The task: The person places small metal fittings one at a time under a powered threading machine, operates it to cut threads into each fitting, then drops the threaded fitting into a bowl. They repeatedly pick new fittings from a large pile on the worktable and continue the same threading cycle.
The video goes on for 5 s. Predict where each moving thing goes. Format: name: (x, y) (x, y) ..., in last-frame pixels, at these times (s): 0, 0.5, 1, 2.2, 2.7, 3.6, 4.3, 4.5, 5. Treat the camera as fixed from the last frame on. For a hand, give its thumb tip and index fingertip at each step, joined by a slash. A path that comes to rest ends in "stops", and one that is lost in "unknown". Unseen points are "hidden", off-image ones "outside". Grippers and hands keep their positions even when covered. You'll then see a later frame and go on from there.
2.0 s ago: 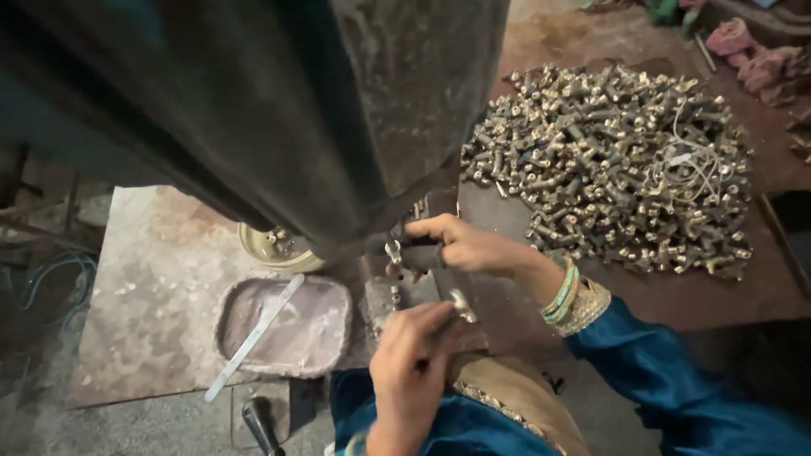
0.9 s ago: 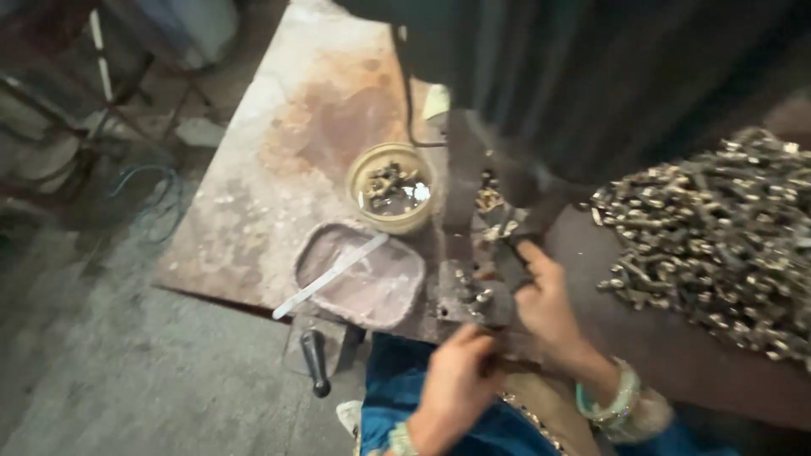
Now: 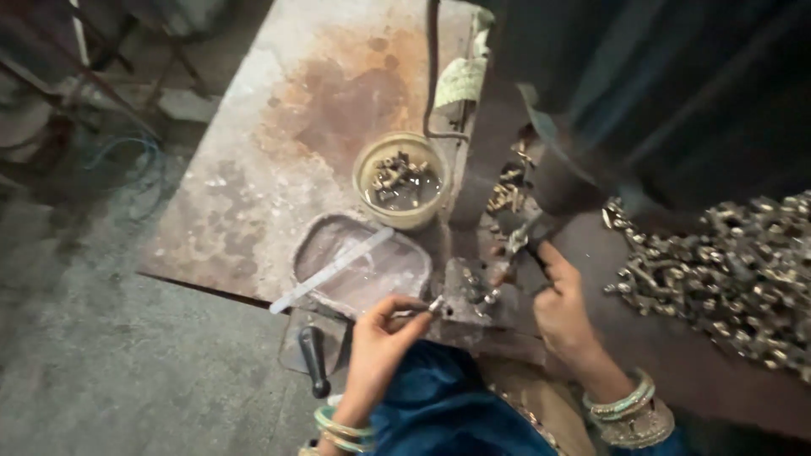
small brass fitting: (518, 238) (517, 237) (522, 238) (512, 243) (505, 258) hidden hidden hidden hidden
small brass fitting: (490, 298) (490, 298) (490, 298) (490, 298) (490, 298) (514, 244) (501, 236) (498, 234) (488, 244)
small brass fitting: hidden hidden hidden hidden hidden hidden hidden (606, 297) (562, 333)
short thin metal rod: (423, 308) (475, 320) (476, 282) (466, 260) (476, 265) hidden hidden hidden hidden
left hand: (426, 322)/(425, 312) (477, 332)/(473, 317) (487, 287)/(466, 268) (480, 287)/(463, 240) (472, 300)/(486, 270) (521, 260)/(519, 234) (609, 290)/(620, 276) (602, 310)/(597, 293) (526, 350)/(557, 329)
right hand: (521, 270)/(505, 238) (524, 276)/(508, 239) (525, 268)/(511, 242) (541, 283)/(510, 246) (524, 293)/(514, 261) (514, 264)/(509, 241) (522, 273)/(507, 247) (525, 276)/(510, 238) (511, 261)/(492, 243)

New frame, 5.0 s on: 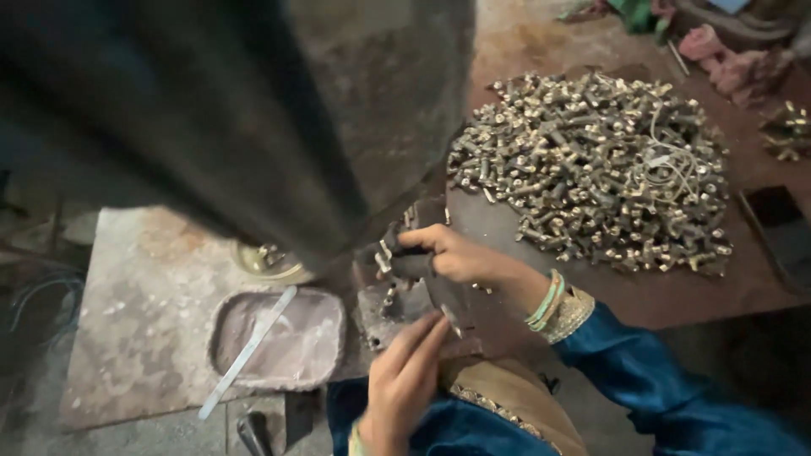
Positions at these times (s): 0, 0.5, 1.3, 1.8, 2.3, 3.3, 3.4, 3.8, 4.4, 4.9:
black clamping tool: (409, 260) (414, 248) (424, 259) (417, 269) (421, 263) (421, 262) (423, 259) (418, 267) (423, 269) (439, 289)
small brass fitting: (384, 258) (390, 249) (405, 236) (397, 252) (400, 246) (400, 246) (401, 242) (398, 251) (404, 252) (418, 276)
small brass fitting: (451, 320) (412, 280) (406, 309) stops
short thin metal rod: hidden hidden hidden (298, 352) (370, 341) (371, 302) (368, 301) (363, 327) (353, 326) (359, 309)
left hand: (431, 347)/(444, 320) (419, 306)/(418, 275) (347, 366)/(352, 348) (316, 346)/(317, 335) (392, 349)/(386, 343) (387, 311)/(382, 289) (388, 314)/(383, 298) (380, 331)/(369, 309) (378, 332)/(363, 310) (373, 314)/(375, 282)
right hand: (404, 268)/(384, 257) (410, 260)/(386, 253) (432, 275)/(406, 246) (420, 283)/(396, 253) (426, 273)/(423, 242) (427, 277)/(403, 257) (431, 280)/(401, 258) (420, 273)/(393, 260) (430, 285)/(398, 265) (443, 303)/(425, 275)

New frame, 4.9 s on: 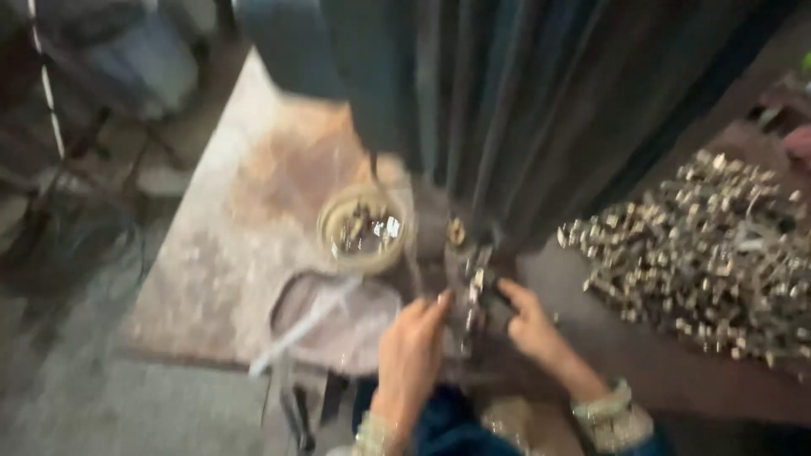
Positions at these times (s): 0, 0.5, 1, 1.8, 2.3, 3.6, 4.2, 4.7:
black clamping tool: (495, 301) (494, 276) (497, 276) (478, 307) (494, 280) (504, 249) (487, 260) (490, 280)
small brass fitting: (478, 284) hidden hidden (362, 218) hidden hidden hidden hidden
small brass fitting: (473, 311) (473, 311) (473, 311) (459, 290) (480, 259) (485, 243) (465, 246) (468, 260)
small brass fitting: (559, 308) (559, 308) (559, 308) (559, 308) (559, 308) (495, 297) (465, 318) (465, 318)
short thin metal rod: (442, 299) (470, 250) (457, 266) hidden hidden (554, 300) (455, 312) (368, 323)
left hand: (439, 308)/(450, 278) (462, 276)/(458, 249) (445, 287)/(430, 273) (363, 224)/(351, 199) (478, 275)/(470, 248) (484, 338)/(501, 300) (545, 358)/(546, 348) (368, 340)/(377, 323)
right hand: (496, 315)/(484, 284) (486, 284)/(470, 257) (487, 278)/(478, 253) (508, 340)/(477, 320) (479, 281)/(472, 260) (494, 266)/(476, 249) (505, 277)/(490, 244) (492, 301)/(467, 264)

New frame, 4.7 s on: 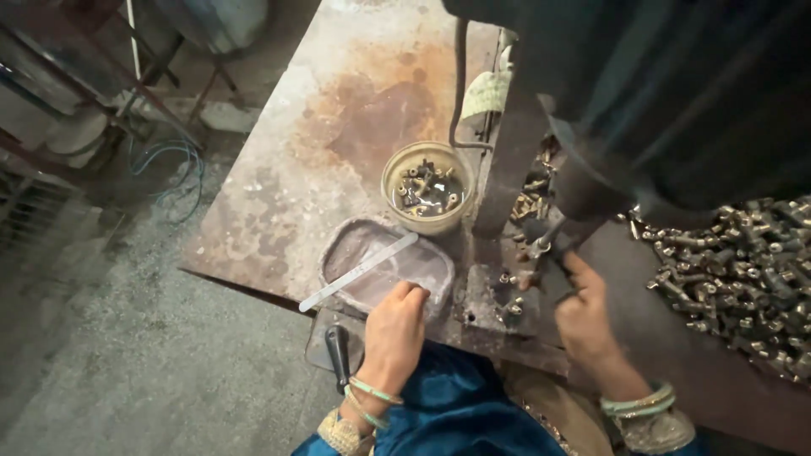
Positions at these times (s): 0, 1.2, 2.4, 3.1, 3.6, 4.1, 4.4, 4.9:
black clamping tool: (555, 270) (551, 268) (561, 270) (542, 305) (536, 301) (550, 272) (544, 263) (546, 255)
small brass fitting: (542, 244) (562, 238) (597, 234) (568, 273) hidden hidden hidden hidden
small brass fitting: (514, 308) (514, 308) (514, 308) (515, 295) (516, 288) (534, 246) (524, 245) (528, 237)
short thin metal rod: (422, 290) (492, 318) (484, 299) hidden hidden hidden hidden hidden
left hand: (416, 307)/(427, 293) (496, 327)/(490, 317) (490, 317)/(477, 290) (522, 298)/(516, 280) (511, 292)/(512, 271) (519, 260)/(520, 235) (603, 346)/(621, 325) (573, 366)/(582, 346)
right hand: (552, 292)/(533, 249) (545, 271)/(532, 250) (556, 278)/(537, 251) (560, 330)/(544, 292) (558, 326)/(552, 285) (552, 280)/(540, 259) (546, 282)/(530, 254) (547, 265)/(541, 237)

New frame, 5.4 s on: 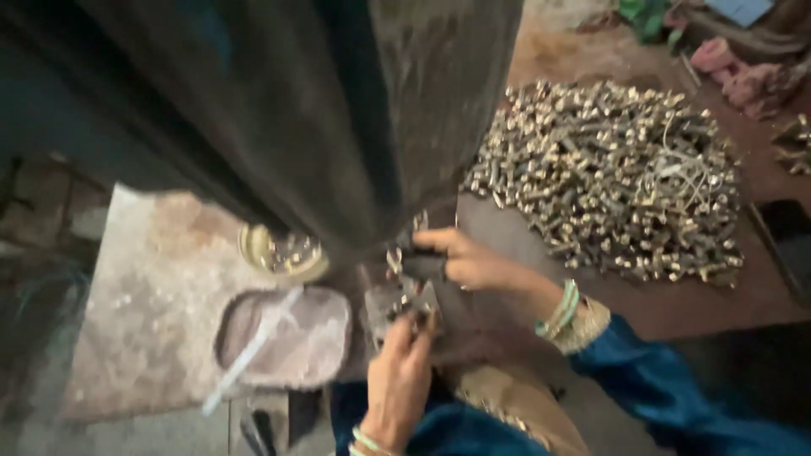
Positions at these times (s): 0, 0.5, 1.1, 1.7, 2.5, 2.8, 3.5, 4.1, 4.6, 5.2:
black clamping tool: (421, 260) (419, 266) (423, 267) (436, 269) (420, 275) (424, 277) (421, 275) (427, 272) (430, 271) (438, 318)
small brass fitting: (394, 261) (393, 261) (396, 258) (409, 252) (397, 255) (399, 259) (400, 258) (405, 252) (406, 253) (362, 297)
short thin metal rod: hidden hidden hidden hidden (318, 347) (387, 357) (382, 319) (370, 334) (337, 290) hidden
left hand: (418, 345)/(432, 312) (454, 298)/(451, 292) (462, 364)/(460, 328) (338, 370)/(336, 357) (319, 353)/(320, 343) (387, 369)/(382, 358) (382, 340)/(374, 319) (377, 342)/(364, 322) (328, 305)/(289, 277) (357, 312)/(353, 287)
right hand: (414, 271)/(394, 259) (409, 274)/(390, 261) (415, 277)/(393, 254) (442, 293)/(428, 265) (422, 285)/(402, 263) (418, 280)/(400, 263) (422, 282)/(402, 260) (435, 286)/(413, 262) (433, 279)/(417, 255) (455, 332)/(433, 316)

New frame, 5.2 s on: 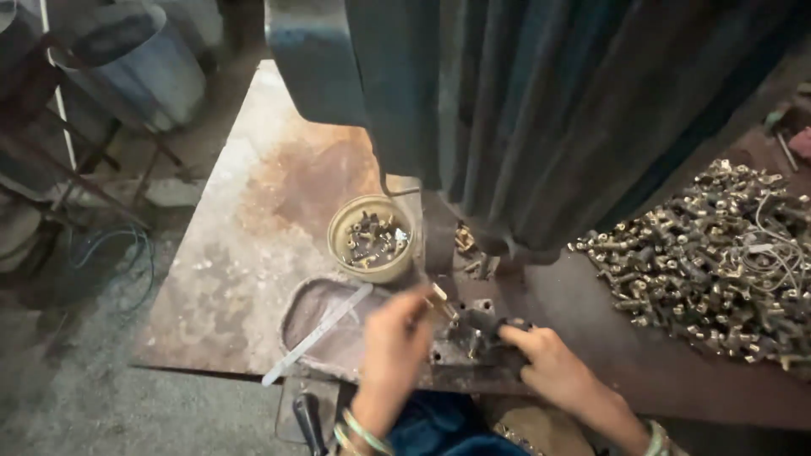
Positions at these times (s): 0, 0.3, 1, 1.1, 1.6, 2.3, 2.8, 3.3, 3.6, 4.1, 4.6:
black clamping tool: (497, 336) (489, 315) (506, 286) (484, 286) (492, 285) (500, 268) (488, 284) stops
small brass fitting: (476, 342) (456, 310) (464, 288) (466, 284) (473, 267) (479, 260) (477, 257) (473, 267) stops
small brass fitting: hidden hidden hidden hidden (592, 322) (458, 307) (474, 320) stops
short thin metal rod: hidden hidden hidden hidden hidden (524, 323) (454, 333) (380, 343) (391, 339) (452, 344) (430, 305)
left hand: (430, 312)/(430, 287) (399, 285)/(399, 260) (488, 341)/(490, 322) (541, 364)/(550, 348) (611, 331)/(600, 312) (470, 338)/(475, 305) (496, 381)/(509, 359) (377, 347)/(381, 334) (389, 349)/(390, 338) (458, 355)/(453, 344) (444, 333)/(439, 303)
right hand: (513, 353)/(493, 332) (512, 341)/(487, 317) (503, 296)/(495, 274) (503, 300)/(485, 271) (501, 303)/(484, 266) (487, 275)/(469, 268) (490, 291)/(474, 268) (497, 304)/(476, 270) (490, 295)/(473, 273) (484, 292)/(470, 270) (486, 296)/(466, 272)

